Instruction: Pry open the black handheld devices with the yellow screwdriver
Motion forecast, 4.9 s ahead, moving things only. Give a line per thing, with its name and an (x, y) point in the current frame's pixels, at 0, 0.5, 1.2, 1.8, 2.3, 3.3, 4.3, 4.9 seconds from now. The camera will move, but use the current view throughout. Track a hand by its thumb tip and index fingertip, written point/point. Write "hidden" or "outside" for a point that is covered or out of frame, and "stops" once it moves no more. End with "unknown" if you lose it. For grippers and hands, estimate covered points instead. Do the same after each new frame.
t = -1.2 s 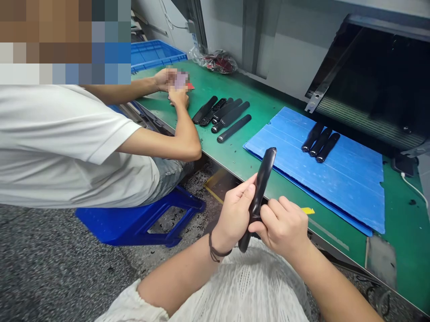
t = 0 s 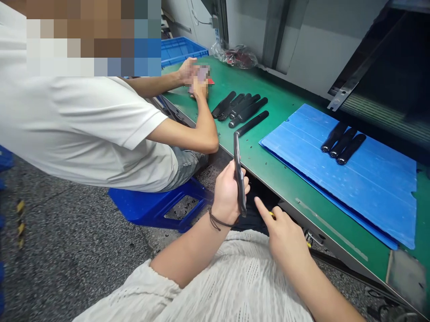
yellow screwdriver: (286, 224) (273, 229) (298, 242) (306, 231) (311, 227) (328, 206) (302, 224) (289, 231)
black handheld device shell: (239, 174) (246, 180) (263, 236) (264, 230) (263, 219) (267, 233) (269, 222) (260, 199)
left hand: (236, 160)/(242, 165) (240, 166)/(242, 159) (265, 223)/(257, 229) (263, 215)/(258, 225) (262, 207)/(259, 223) (275, 211)/(274, 225) (275, 187)/(273, 205) (262, 162)/(268, 176)
right hand: (279, 226)/(262, 203) (254, 231)/(259, 228) (260, 278)/(280, 250) (263, 251)/(281, 241) (266, 232)/(280, 224) (284, 218)/(304, 217) (269, 234)/(280, 229) (243, 257)/(269, 240)

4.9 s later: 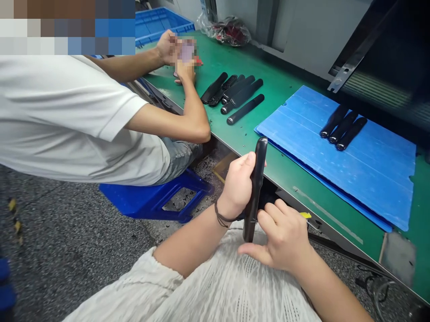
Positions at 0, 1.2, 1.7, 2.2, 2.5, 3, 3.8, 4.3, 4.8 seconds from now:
yellow screwdriver: (286, 220) (341, 183) outside (384, 165) (312, 213) (266, 209) (276, 200) (340, 170) (326, 185)
black handheld device shell: (255, 190) (246, 126) (257, 105) stops
black handheld device shell: hidden hidden hidden (374, 182) (290, 211) (230, 179) (233, 179) (258, 204) (263, 203)
left hand: (257, 149)/(263, 165) (264, 103)/(257, 108) (272, 79)/(268, 80) (363, 187)/(376, 181) (299, 181)/(315, 187) (224, 149)/(241, 144) (238, 156)/(248, 151) (265, 189)/(279, 185) (271, 183)/(281, 176)
right hand: (238, 248)/(265, 230) (337, 181)/(335, 167) outside/(426, 99) unknown

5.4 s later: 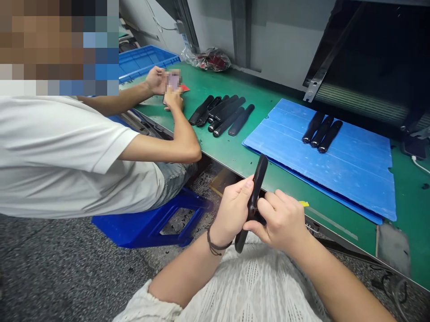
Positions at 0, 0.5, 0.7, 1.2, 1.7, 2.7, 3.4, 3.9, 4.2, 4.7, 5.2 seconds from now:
yellow screwdriver: (284, 206) (282, 211) (273, 220) (269, 223) (256, 223) (285, 221) (299, 213) (303, 211) (310, 205) (297, 213) (286, 223)
black handheld device shell: (251, 203) (250, 200) (243, 192) (231, 186) (224, 187) (254, 231) (263, 212) (263, 225) (259, 229) (258, 224) (256, 210)
left hand: (254, 178)/(265, 189) (250, 175)/(261, 178) (241, 168)/(253, 174) (222, 161)/(234, 162) (215, 167)/(225, 167) (253, 211)/(249, 223) (260, 209)/(259, 227) (264, 211)/(260, 229) (263, 206)/(262, 226) (260, 194)/(259, 216) (252, 173)/(256, 196)
right hand: (243, 227)/(265, 216) (241, 231)/(263, 221) (227, 260)/(256, 234) (233, 237)/(247, 225) (240, 230)/(242, 205) (246, 254)/(274, 241) (260, 220)/(279, 227) (267, 226)/(284, 216) (266, 217)/(290, 218) (257, 223)/(274, 221) (249, 239)/(268, 234)

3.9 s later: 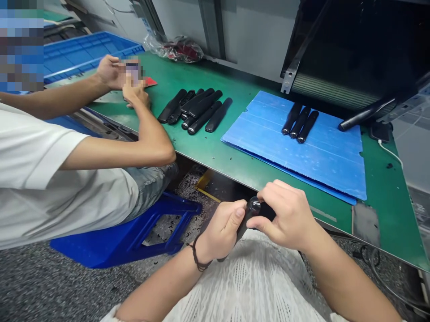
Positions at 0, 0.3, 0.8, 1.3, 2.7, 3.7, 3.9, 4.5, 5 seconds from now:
yellow screwdriver: (282, 202) (289, 196) (278, 205) (268, 216) (264, 220) (245, 227) (252, 238) (263, 229) (270, 224)
black handheld device shell: (245, 222) (241, 226) (238, 222) (237, 207) (231, 222) (208, 202) (220, 205) (230, 234) (233, 233)
left hand: (243, 208)/(242, 226) (243, 203)/(244, 222) (238, 190)/(240, 213) (229, 168)/(236, 193) (227, 230)/(225, 224) (178, 170)/(195, 188) (190, 172)/(202, 181) (227, 216)/(225, 224) (231, 212)/(226, 223)
right hand: (245, 222)/(265, 209) (244, 213)/(271, 211) (237, 221)/(257, 215) (230, 238)/(252, 229) (228, 259)/(257, 226) (224, 248)/(233, 226) (238, 235)/(239, 236) (232, 281)/(245, 238) (230, 266)/(260, 246)

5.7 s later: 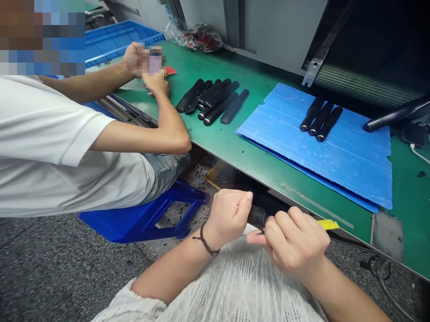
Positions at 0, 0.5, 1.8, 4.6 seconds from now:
yellow screwdriver: (302, 228) (297, 211) (300, 209) (422, 162)
black handheld device shell: (253, 216) (259, 212) (258, 209) (233, 106)
black handheld device shell: (398, 114) (398, 114) (398, 114) (408, 163)
left hand: (251, 193)/(238, 214) (257, 190)/(240, 211) (258, 192)/(249, 217) (285, 151)/(301, 129)
right hand: (250, 236)/(275, 237) (253, 238)/(277, 220) (253, 217)/(276, 218) (379, 163)/(369, 158)

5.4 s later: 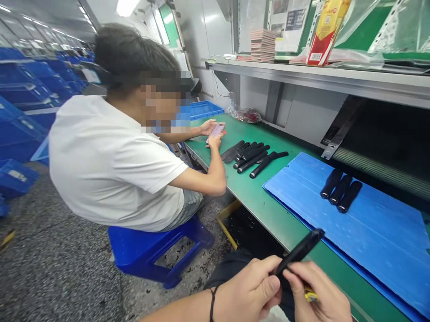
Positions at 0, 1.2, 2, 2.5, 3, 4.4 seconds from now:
yellow screwdriver: (311, 295) (283, 269) (285, 257) (347, 235) (340, 243) (304, 288)
black handheld device shell: (290, 259) (243, 238) (258, 240) (275, 253) (292, 266) (277, 239)
left hand: (284, 284)/(287, 294) (236, 225)/(257, 233) (249, 237)/(260, 240) unknown
right hand: (296, 272)/(294, 275) (272, 266)/(271, 244) (273, 254)/(272, 239) (290, 248)/(317, 235) (290, 248)/(313, 251) (254, 302)/(279, 290)

